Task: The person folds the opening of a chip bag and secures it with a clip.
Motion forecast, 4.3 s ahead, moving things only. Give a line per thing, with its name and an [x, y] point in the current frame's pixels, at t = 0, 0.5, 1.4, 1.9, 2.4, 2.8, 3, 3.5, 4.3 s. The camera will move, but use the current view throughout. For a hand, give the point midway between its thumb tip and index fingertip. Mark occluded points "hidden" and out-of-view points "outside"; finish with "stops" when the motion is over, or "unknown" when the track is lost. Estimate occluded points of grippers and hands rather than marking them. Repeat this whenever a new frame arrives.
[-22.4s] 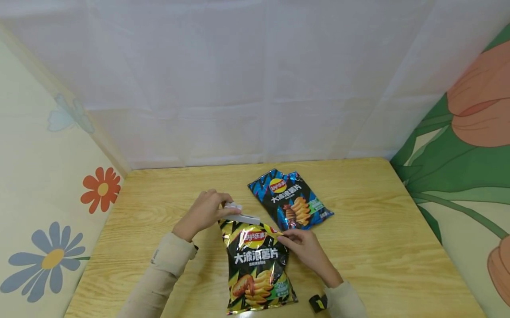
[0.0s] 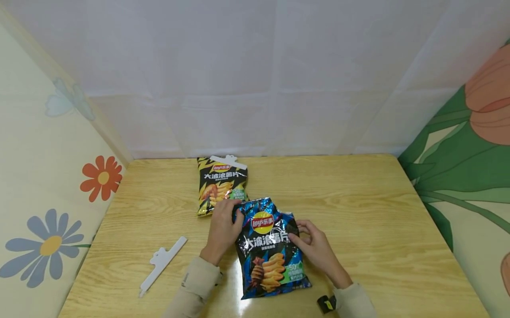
blue and black chip bag: [267, 247] [265, 249] [262, 254] [263, 255] [264, 255] [264, 256] [265, 257] [265, 259] [266, 262]
left hand: [248, 206] [253, 206] [265, 208] [264, 210] [262, 215] [263, 217] [264, 219] [268, 212] [267, 219]
right hand: [299, 230] [296, 232] [295, 234] [296, 235] [295, 238] [296, 238] [294, 237] [292, 238] [289, 237]

